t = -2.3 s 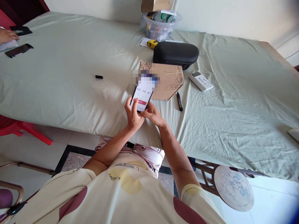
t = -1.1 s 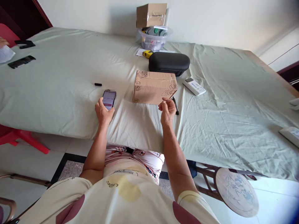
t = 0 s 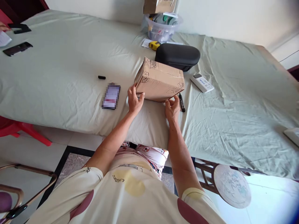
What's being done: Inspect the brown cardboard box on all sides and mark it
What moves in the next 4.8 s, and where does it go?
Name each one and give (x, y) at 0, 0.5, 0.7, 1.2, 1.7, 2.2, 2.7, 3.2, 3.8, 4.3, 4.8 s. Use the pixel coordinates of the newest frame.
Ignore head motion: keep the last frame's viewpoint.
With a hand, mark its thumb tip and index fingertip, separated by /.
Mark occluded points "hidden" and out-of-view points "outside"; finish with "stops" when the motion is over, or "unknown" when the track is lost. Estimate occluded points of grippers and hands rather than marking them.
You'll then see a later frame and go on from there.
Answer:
brown cardboard box with scribbles: (159, 80) (157, 82) (159, 81) (158, 78) (162, 77) (174, 80) (169, 76) (171, 73) (165, 71) (161, 77) (169, 81)
left hand: (144, 92)/(136, 83) (145, 91)/(135, 84) (145, 91)/(137, 83) (141, 87)/(130, 75) (148, 88)/(140, 72) (156, 98)/(162, 85) (154, 97)/(156, 84) (149, 96)/(146, 90) (149, 101)/(148, 94) (145, 97)/(140, 91) (136, 91)/(136, 84)
right hand: (166, 100)/(171, 95) (173, 97)/(169, 100) (176, 97)/(185, 89) (180, 96)/(178, 95) (170, 98)/(168, 101) (181, 99)/(188, 89) (165, 101)/(173, 90) (164, 100)/(173, 90) (166, 96)/(169, 88) (164, 104)/(162, 102) (149, 104)/(148, 107)

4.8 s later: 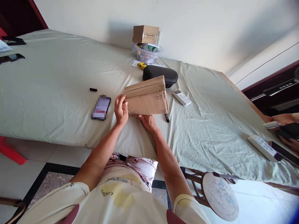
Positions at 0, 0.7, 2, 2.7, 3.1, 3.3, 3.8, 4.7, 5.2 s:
left hand: (125, 103)/(125, 96) (130, 104)/(130, 98) (136, 110)/(140, 101) (134, 110)/(141, 101) (134, 111)/(141, 101) (136, 111)/(139, 100) (142, 113)/(136, 98) (141, 112)/(141, 102) (140, 112)/(138, 102)
right hand: (137, 114)/(137, 117) (168, 110)/(172, 103) (147, 112)/(148, 102) (155, 111)/(154, 103) (159, 112)/(164, 103) (159, 113)/(161, 105) (149, 115)/(149, 106) (157, 111)/(159, 102) (155, 111)/(154, 106)

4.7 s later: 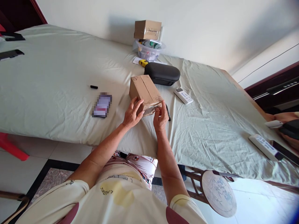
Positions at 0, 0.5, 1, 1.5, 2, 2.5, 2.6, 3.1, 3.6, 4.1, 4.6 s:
left hand: (143, 110)/(142, 100) (141, 110)/(139, 100) (138, 106)/(132, 99) (134, 110)/(132, 105) (135, 110)/(132, 103) (134, 110)/(130, 103) (134, 109)/(131, 103) (135, 109)/(132, 102) (139, 109)/(137, 105) (136, 109)/(133, 98) (135, 110)/(135, 103)
right hand: (158, 109)/(161, 100) (156, 109)/(156, 104) (157, 108)/(155, 106) (160, 108)/(160, 102) (155, 108)/(154, 106) (149, 114)/(150, 111) (149, 115)/(149, 113) (152, 111)/(153, 108) (161, 107)/(161, 106) (164, 107)/(163, 108) (158, 108)/(160, 107)

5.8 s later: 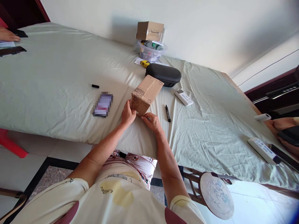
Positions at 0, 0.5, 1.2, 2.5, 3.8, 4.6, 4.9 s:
brown cardboard box with scribbles: (146, 95) (147, 94) (147, 94) (152, 102) (149, 97) stops
left hand: (132, 110)/(131, 100) (145, 114)/(128, 96) (144, 112)/(130, 96) (139, 115)/(135, 94) (131, 104)/(132, 97) (139, 111)/(130, 103) (140, 111)/(130, 104)
right hand: (141, 116)/(144, 120) (139, 117)/(139, 118) (145, 114)/(146, 103) (166, 109)/(172, 102) (157, 113)/(157, 112) (147, 111)/(163, 105) (146, 110)/(164, 105)

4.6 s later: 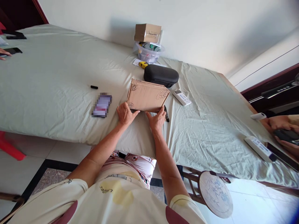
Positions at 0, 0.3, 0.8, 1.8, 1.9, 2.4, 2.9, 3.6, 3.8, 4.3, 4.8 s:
brown cardboard box with scribbles: (147, 96) (147, 97) (148, 95) (145, 97) (145, 97) (146, 97) (146, 97) (141, 97) (140, 95) stops
left hand: (138, 111)/(129, 104) (139, 111)/(129, 104) (129, 109)/(128, 106) (129, 110)/(124, 102) (129, 110)/(124, 103) (131, 108)/(123, 98) (131, 107)/(125, 97) (138, 108)/(128, 95) (142, 110)/(134, 96) (144, 112)/(137, 99) (143, 111)/(140, 100)
right hand: (146, 112)/(161, 105) (145, 110)/(163, 105) (157, 114)/(158, 108) (154, 116)/(155, 114) (154, 116)/(155, 115) (155, 116)/(155, 114) (157, 110)/(158, 110) (144, 113)/(148, 117) (140, 114)/(144, 118) (141, 116)/(142, 117) (143, 114)/(140, 107)

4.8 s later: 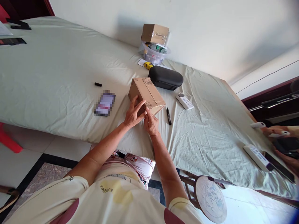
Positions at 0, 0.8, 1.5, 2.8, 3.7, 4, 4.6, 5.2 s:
left hand: (146, 112)/(144, 101) (145, 111)/(142, 101) (138, 106)/(134, 101) (133, 109)/(133, 105) (141, 113)/(132, 102) (137, 110)/(132, 102) (134, 110)/(131, 105) (139, 110)/(137, 97)
right hand: (146, 115)/(143, 108) (159, 113)/(163, 104) (160, 110)/(159, 109) (153, 114)/(153, 113) (144, 114)/(152, 117) (147, 114)/(152, 117) (150, 117)/(150, 118) (151, 112)/(155, 103)

